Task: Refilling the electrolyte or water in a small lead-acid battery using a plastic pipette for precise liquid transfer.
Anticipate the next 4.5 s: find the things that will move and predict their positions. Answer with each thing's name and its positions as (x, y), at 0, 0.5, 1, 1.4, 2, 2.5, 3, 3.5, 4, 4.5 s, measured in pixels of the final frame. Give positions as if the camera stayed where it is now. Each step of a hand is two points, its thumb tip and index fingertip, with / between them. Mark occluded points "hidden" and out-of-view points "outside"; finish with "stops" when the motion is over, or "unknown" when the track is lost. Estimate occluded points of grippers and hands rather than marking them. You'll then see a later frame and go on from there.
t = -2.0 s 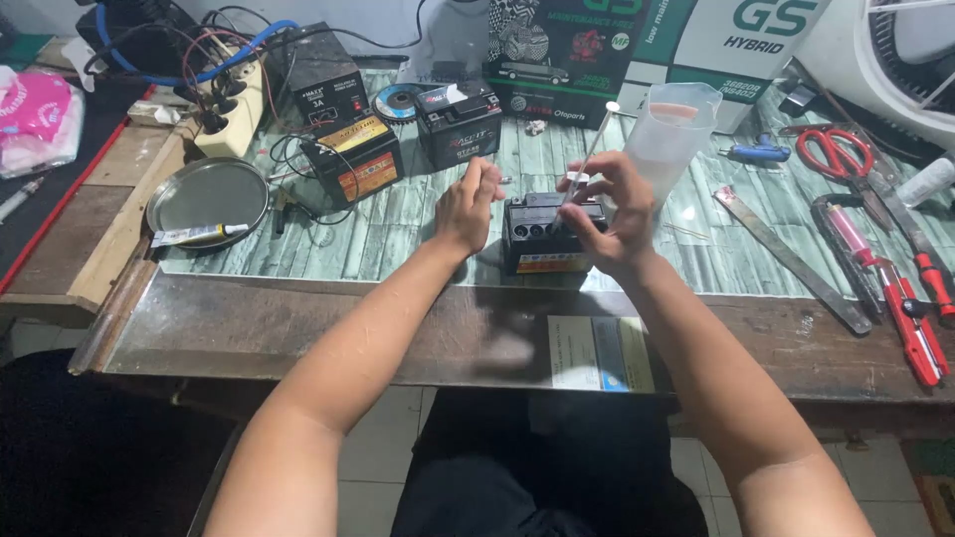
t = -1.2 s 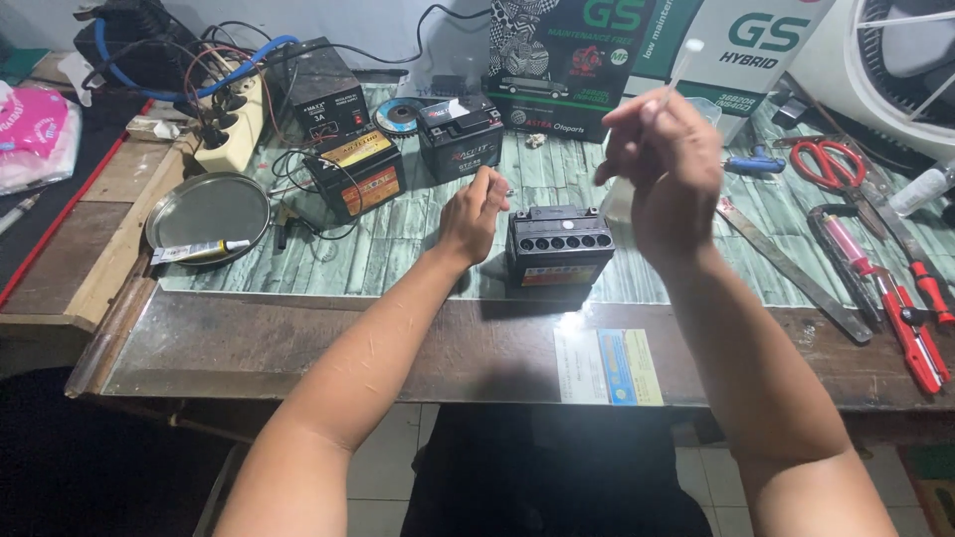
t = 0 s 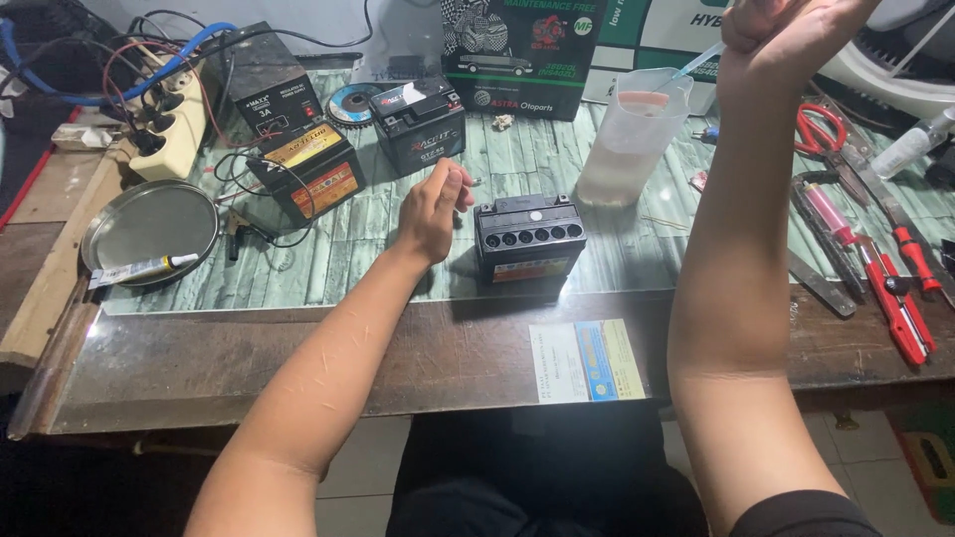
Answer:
thin clear plastic syringe: (713, 51) (709, 53) (731, 35) (719, 54) (683, 92) (642, 137) (665, 168) (648, 180) (634, 186) (630, 186)
left hand: (451, 171)/(469, 190) (461, 177)/(475, 199) (505, 246)/(501, 197) (527, 264)/(515, 214) (545, 256)/(523, 225) (545, 260)/(526, 219) (544, 259)/(539, 235) (547, 256)/(540, 235) (548, 260)/(537, 210) (547, 259)/(536, 211)

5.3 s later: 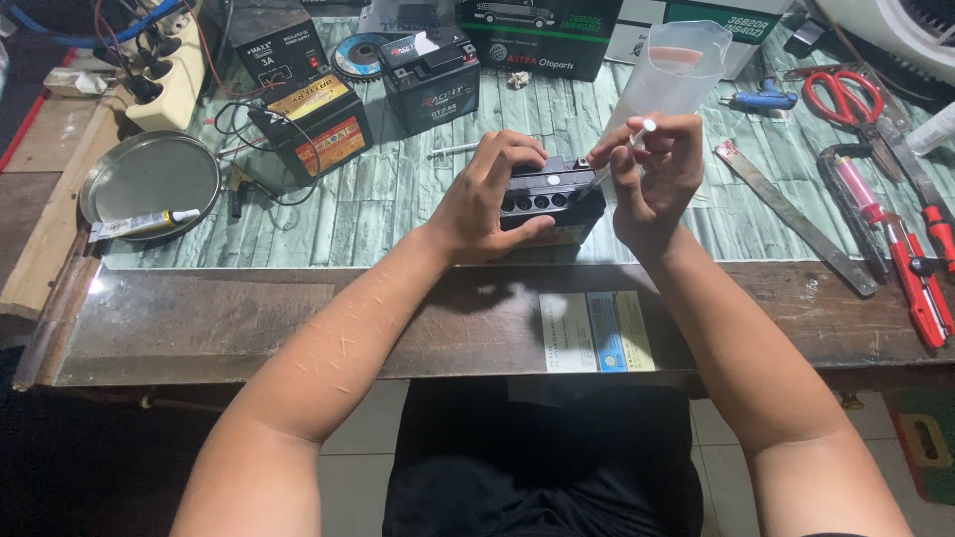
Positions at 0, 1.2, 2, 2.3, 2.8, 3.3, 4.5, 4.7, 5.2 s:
left hand: (554, 219)/(543, 169) (636, 151)/(618, 117) (611, 119)/(591, 133) (633, 120)/(590, 121) (650, 121)/(603, 116) (656, 118)/(618, 101) (669, 122)/(636, 95) (671, 121)/(637, 96) (667, 124)/(650, 82)
right hand: (619, 150)/(635, 122) (593, 167)/(597, 169) (592, 160)/(595, 176) (596, 162)/(605, 179) (597, 161)/(594, 169) (596, 168)/(592, 168) (596, 166)/(599, 186) stops

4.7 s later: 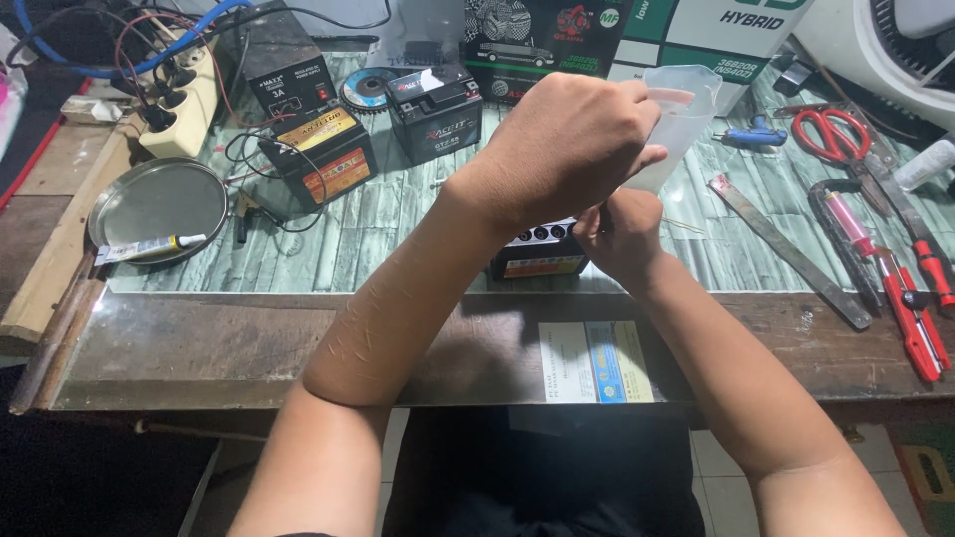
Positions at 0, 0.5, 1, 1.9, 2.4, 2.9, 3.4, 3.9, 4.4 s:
thin clear plastic syringe: (604, 206) (603, 204) (606, 194) (611, 190) (617, 171) (611, 167) stops
red-labelled plastic bottle topped with a clear measuring cup: hidden hidden (79, 322) (79, 322) (79, 322) (77, 312) (64, 292) (109, 248) (311, 202)
left hand: (663, 160)/(630, 136) (659, 162)/(642, 123) (665, 154)/(675, 93) (678, 142)/(650, 105) (682, 110)/(632, 64) (88, 280)/(44, 339) (91, 279)/(40, 312) (150, 236)/(49, 247) (361, 216)/(298, 168)
right hand: (591, 199)/(598, 219) (591, 200)/(592, 215) (587, 201)/(592, 223) (586, 201)/(601, 226) (588, 201)/(587, 218) (582, 199)/(582, 222) (584, 201)/(586, 225) (587, 198)/(582, 219) (574, 198)/(577, 211)

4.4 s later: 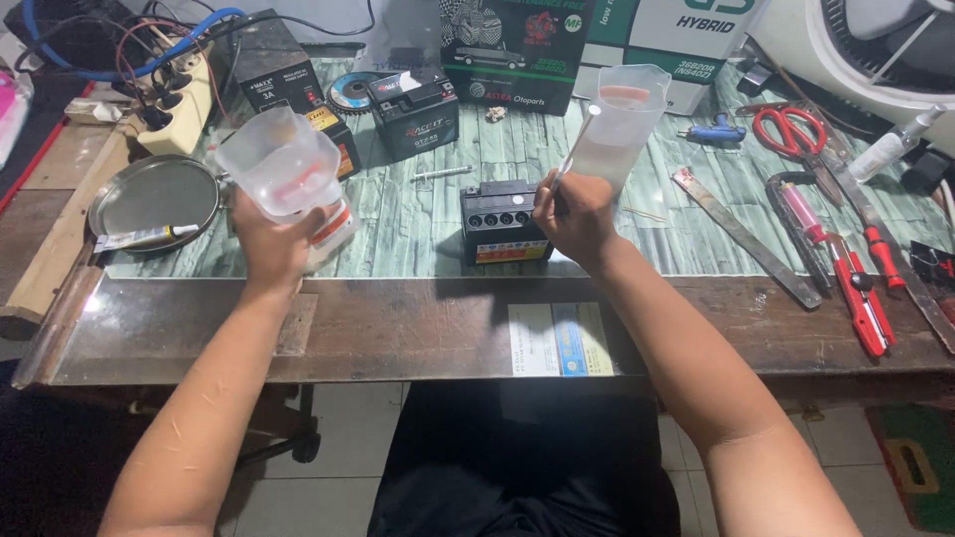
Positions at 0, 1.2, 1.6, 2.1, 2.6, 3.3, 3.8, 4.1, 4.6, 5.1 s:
thin clear plastic syringe: (570, 155) (556, 157) (580, 115) (596, 93) (601, 88) (636, 72) (670, 30) (674, 46) (677, 57) (681, 52)
left hand: (340, 206)/(281, 160) (570, 117)/(562, 102) (584, 110)/(558, 110) (601, 87)/(574, 78) (610, 83)/(578, 68) outside/(541, 9) outside/(539, 20) (579, 1)/(560, 9) (595, 26)/(570, 33) (646, 189)/(602, 157)
right hand: (536, 187)/(541, 201) (547, 186)/(546, 197) (550, 187)/(548, 201) (554, 190)/(560, 205) (551, 190)/(559, 206) (620, 88)/(645, 59) outside outside/(752, 12) outside/(741, 31) outside/(743, 26)

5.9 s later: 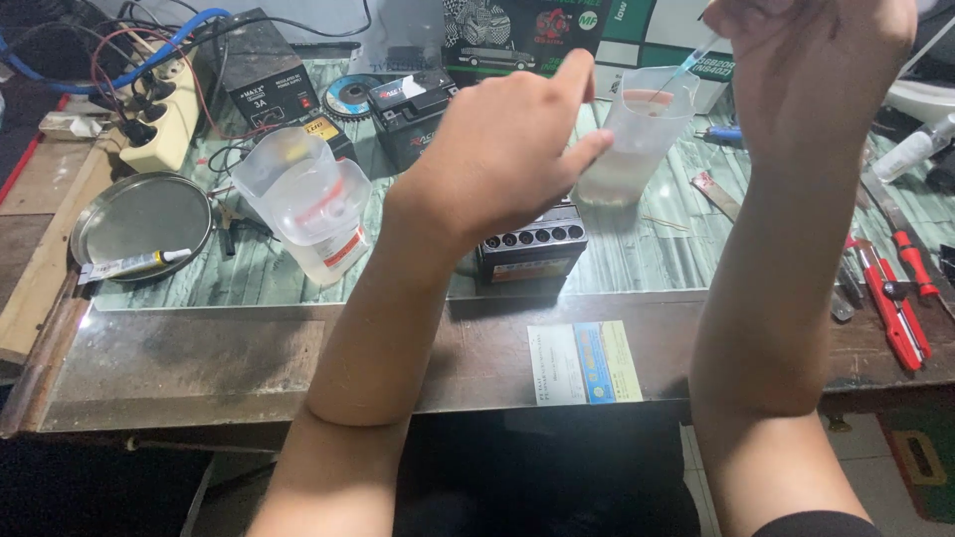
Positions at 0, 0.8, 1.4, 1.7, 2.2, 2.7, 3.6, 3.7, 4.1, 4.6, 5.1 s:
thin clear plastic syringe: hidden (632, 156) (636, 159) (639, 160) (640, 161) (603, 193) hidden hidden hidden hidden hidden
left hand: (610, 141)/(572, 115) (640, 164)/(621, 121) (637, 171)/(624, 136) (641, 168)/(626, 137) (646, 168)/(634, 133) (614, 165)/(590, 145) (589, 174)/(600, 168) (606, 177)/(600, 167) (590, 185)/(598, 181) (624, 167)/(608, 167) (625, 161)/(626, 147)

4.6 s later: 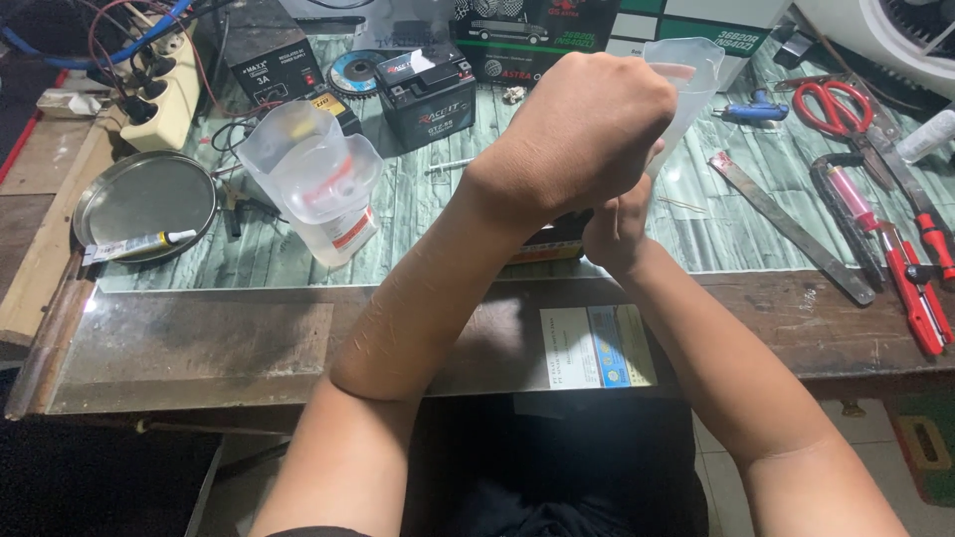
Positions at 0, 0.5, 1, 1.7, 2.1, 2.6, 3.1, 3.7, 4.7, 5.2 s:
thin clear plastic syringe: hidden hidden hidden hidden hidden hidden hidden hidden (747, 67) (767, 31)
left hand: (648, 138)/(631, 138) (649, 131)/(652, 116) (669, 120)/(646, 114) (677, 94)/(657, 92) (670, 69)/(669, 84) (720, 72)/(670, 90) (706, 52)/(697, 66) (721, 78)/(686, 73) outside outside/(505, 11)
right hand: (617, 185)/(605, 189) (616, 185)/(603, 188) (615, 185)/(600, 187) (616, 184)/(598, 187) (616, 183)/(595, 185) (615, 182)/(593, 184) (615, 182)/(591, 183) (616, 179)/(589, 180) (895, 52)/(737, 123) outside

